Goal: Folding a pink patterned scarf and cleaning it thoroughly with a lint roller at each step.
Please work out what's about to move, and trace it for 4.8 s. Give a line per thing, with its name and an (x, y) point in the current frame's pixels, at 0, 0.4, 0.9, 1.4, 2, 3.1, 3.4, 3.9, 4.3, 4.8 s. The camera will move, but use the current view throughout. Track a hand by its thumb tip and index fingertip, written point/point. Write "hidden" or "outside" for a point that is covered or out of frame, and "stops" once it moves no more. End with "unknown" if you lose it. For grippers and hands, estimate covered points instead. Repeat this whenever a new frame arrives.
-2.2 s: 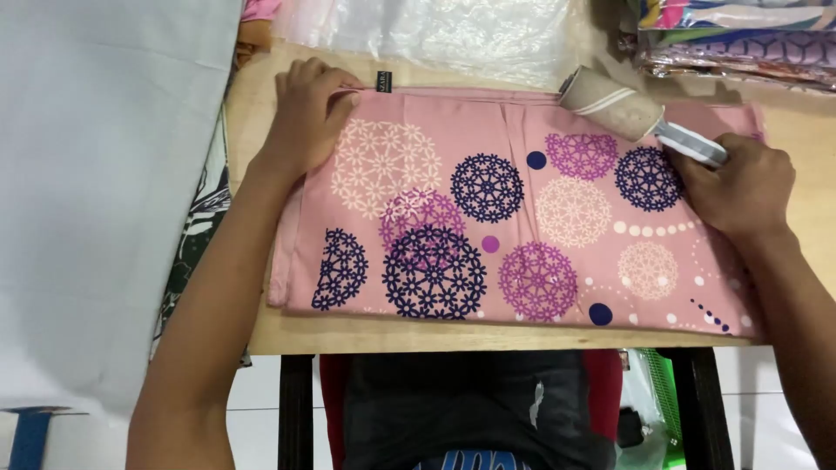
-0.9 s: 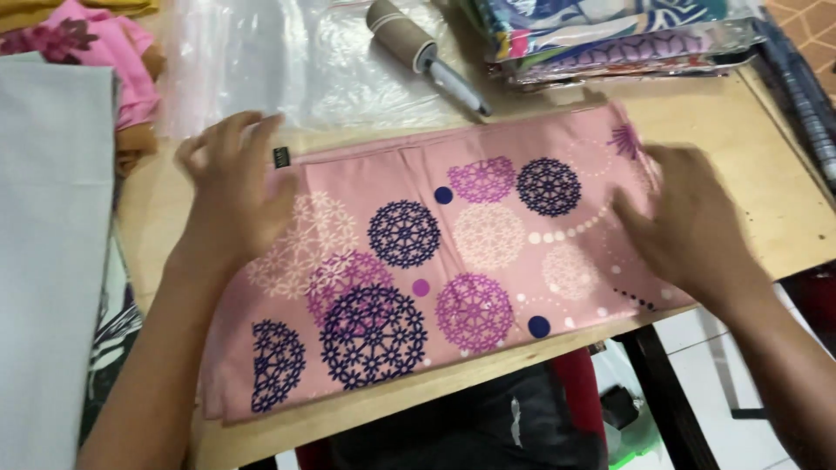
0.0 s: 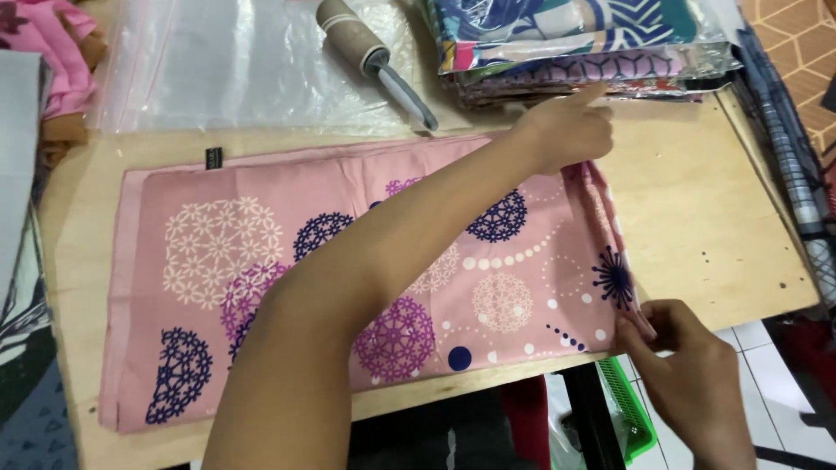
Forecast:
pink patterned scarf: (385, 287) (460, 265) (331, 274) (333, 267) (344, 266) (350, 270) (365, 269) (384, 264) (367, 268) (363, 267)
left hand: (562, 144)/(561, 158) (641, 81)/(640, 106) (254, 111)/(264, 143) (197, 176)/(211, 169) (194, 183)/(214, 174) (432, 158)/(445, 136) (443, 145)/(433, 130) (442, 171)/(455, 143) (224, 407)/(206, 372) (185, 373)/(186, 341)
right hand: (619, 327)/(634, 326) (704, 350)/(714, 348) (265, 407)/(250, 376) (139, 402)/(125, 383) (176, 397)/(173, 386) (460, 340)/(470, 360) (472, 351)/(482, 355) (467, 357)/(481, 323) (426, 396)/(407, 356) (402, 320)/(413, 299)

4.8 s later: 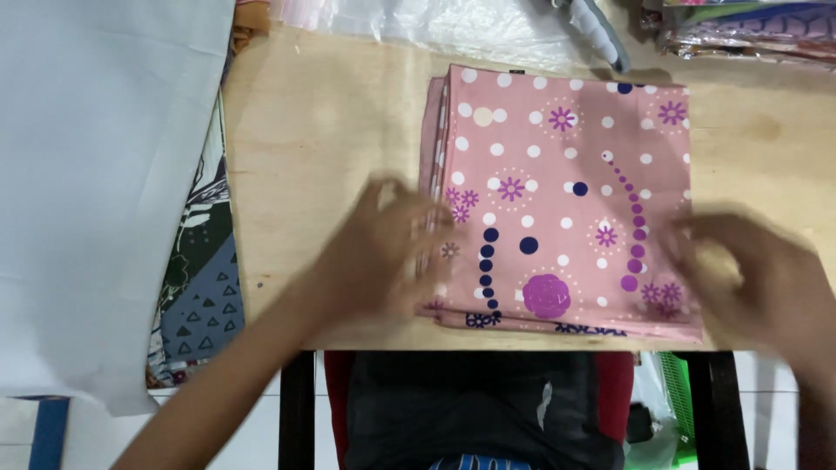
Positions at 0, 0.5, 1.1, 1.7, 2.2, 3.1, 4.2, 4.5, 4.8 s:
lint roller: (588, 22) outside (513, 270) (516, 275) (528, 208) (522, 141) (523, 103) (529, 142) (522, 147)
left hand: (455, 262)/(470, 230) (467, 92)/(487, 79) (462, 79)/(472, 90) (464, 85)/(478, 83) (465, 84)/(479, 87) (622, 323)/(607, 312) (608, 313)/(606, 314) (615, 327)/(609, 313) (609, 318)/(607, 316)
right hand: (669, 256)/(668, 238) (596, 20)/outside (548, 268)/(549, 245) (557, 268)/(571, 240) (570, 218)/(590, 203) (562, 147)/(561, 130) (564, 122)/(577, 98) (588, 105)/(607, 134) (582, 105)/(584, 123)

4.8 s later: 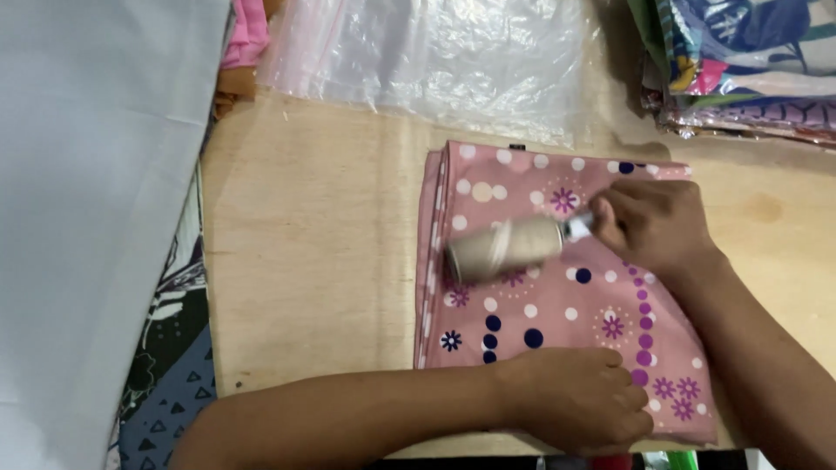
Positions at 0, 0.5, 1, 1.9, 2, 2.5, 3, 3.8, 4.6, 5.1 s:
lint roller: (529, 243) (600, 187) (619, 222) (648, 169) (649, 243) (662, 179) (686, 205) (675, 180) (705, 250) (709, 164)
left hand: (624, 432)/(620, 424) (641, 442)/(616, 425) (644, 439)/(643, 422) (643, 444)/(648, 425) (644, 442)/(648, 423) (636, 439)/(649, 429) (649, 444)/(662, 417) (645, 449)/(665, 421) (647, 445)/(666, 418) (646, 438)/(661, 416)
right hand: (592, 204)/(590, 213) (679, 173)/(684, 220) (712, 194)/(698, 226) (739, 165)/(730, 215) (738, 193)/(726, 230) (755, 171)/(760, 212) (775, 183)/(791, 229) (770, 174)/(768, 218) (791, 204)/(785, 234) (806, 168)/(797, 220)

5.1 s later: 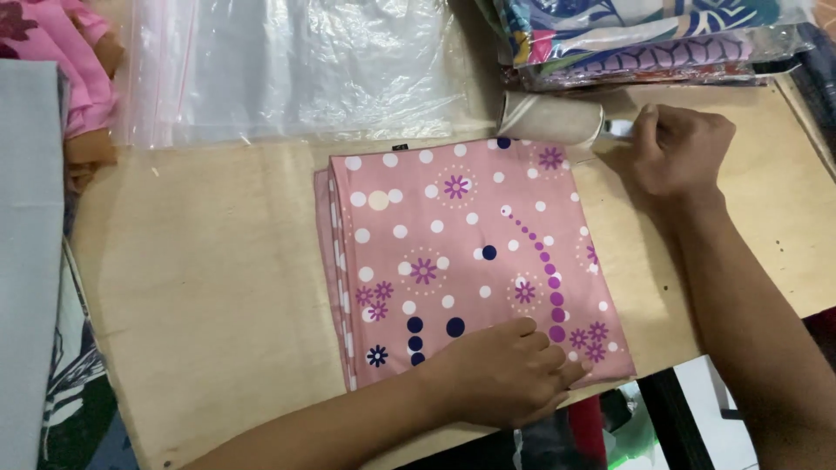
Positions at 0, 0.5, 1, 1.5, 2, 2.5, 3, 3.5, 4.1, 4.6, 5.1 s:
lint roller: (572, 123) (558, 170) (593, 174) (545, 292) (530, 345) (520, 267) (538, 377) (520, 335) (582, 278) (568, 286) (581, 280)
left hand: (566, 391)/(581, 365) (566, 389)/(587, 363) (465, 186)/(481, 189) (460, 192)/(469, 175) (453, 193)/(468, 178) (457, 191)/(465, 180) (461, 192)/(471, 175) (462, 191)/(472, 180) (454, 174)/(465, 151) (525, 195)/(534, 180) (523, 190)/(525, 180)
right hand: (647, 109)/(652, 157) (625, 131)/(636, 166) (669, 178)/(648, 228) (618, 248)/(606, 283) (584, 273)/(572, 306) (595, 253)/(598, 291) (589, 289)/(592, 326) (574, 282)/(589, 325) (655, 247)/(650, 279) (626, 254)/(662, 306) (648, 236)/(665, 293)

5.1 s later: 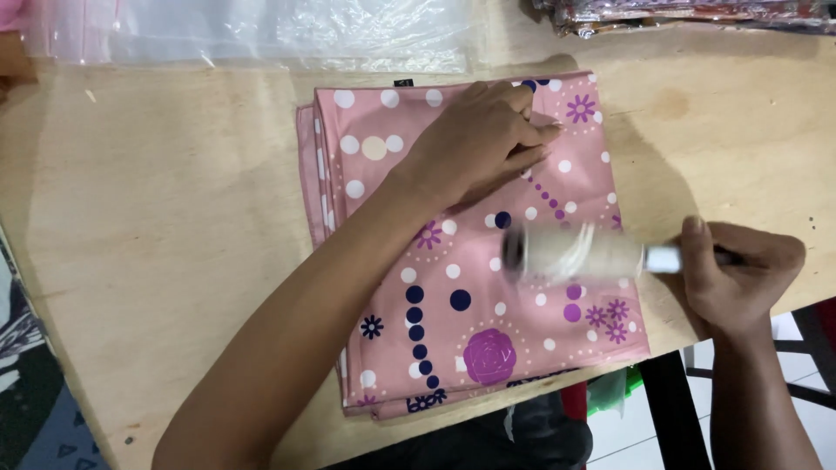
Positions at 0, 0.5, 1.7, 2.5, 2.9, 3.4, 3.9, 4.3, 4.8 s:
lint roller: (604, 256) (603, 335) (599, 288) (618, 327) (605, 267) (644, 244) (654, 295) (667, 286) (648, 272)
left hand: (547, 147)/(550, 135) (549, 150)/(557, 138) (554, 150)/(566, 129) (558, 152)/(557, 145) (552, 152)/(569, 132) (561, 136)/(582, 110) (608, 153)/(613, 142) stops
right hand: (692, 210)/(700, 276) (669, 243)/(663, 281) (695, 228)/(720, 285) (702, 234)/(702, 291) (706, 222)/(696, 267) (732, 211)/(732, 251) (731, 215)/(774, 260) (749, 196)/(737, 236) (748, 219)/(773, 261)

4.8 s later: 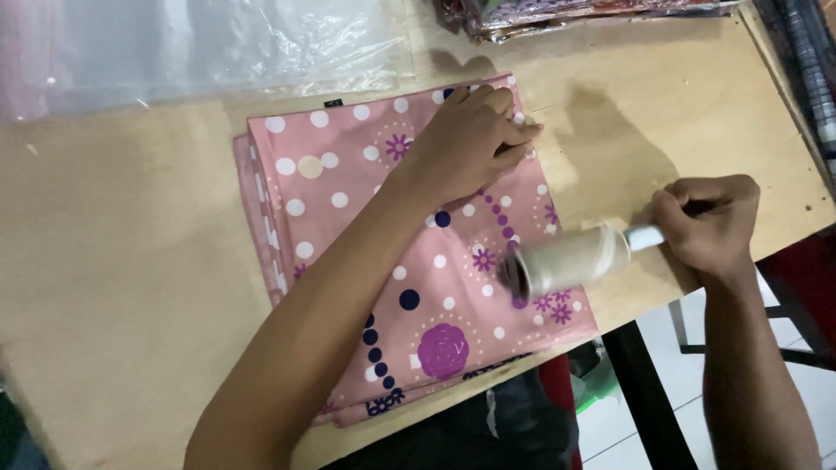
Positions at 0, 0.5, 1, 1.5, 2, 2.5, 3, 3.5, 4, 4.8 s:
lint roller: (588, 255) (608, 271) (590, 286) (595, 255) (599, 306) (582, 254) (644, 200) (574, 162) (552, 92) (578, 141)
left hand: (528, 145)/(532, 138) (527, 148)/(528, 144) (527, 147)/(536, 140) (527, 149)/(533, 138) (533, 145)/(531, 143) (530, 140)/(547, 126) (555, 65)/(571, 58) (560, 367)/(553, 338) (537, 326)/(532, 327) (549, 336)/(529, 336)
right hand: (667, 194)/(691, 230) (680, 196)/(680, 231) (666, 213)/(690, 252) (678, 194)/(685, 234) (665, 213)/(669, 255) (665, 201)/(672, 244) (715, 176)/(704, 221) (623, 99)/(616, 130) (635, 45)/(654, 92) (647, 70)/(643, 113)

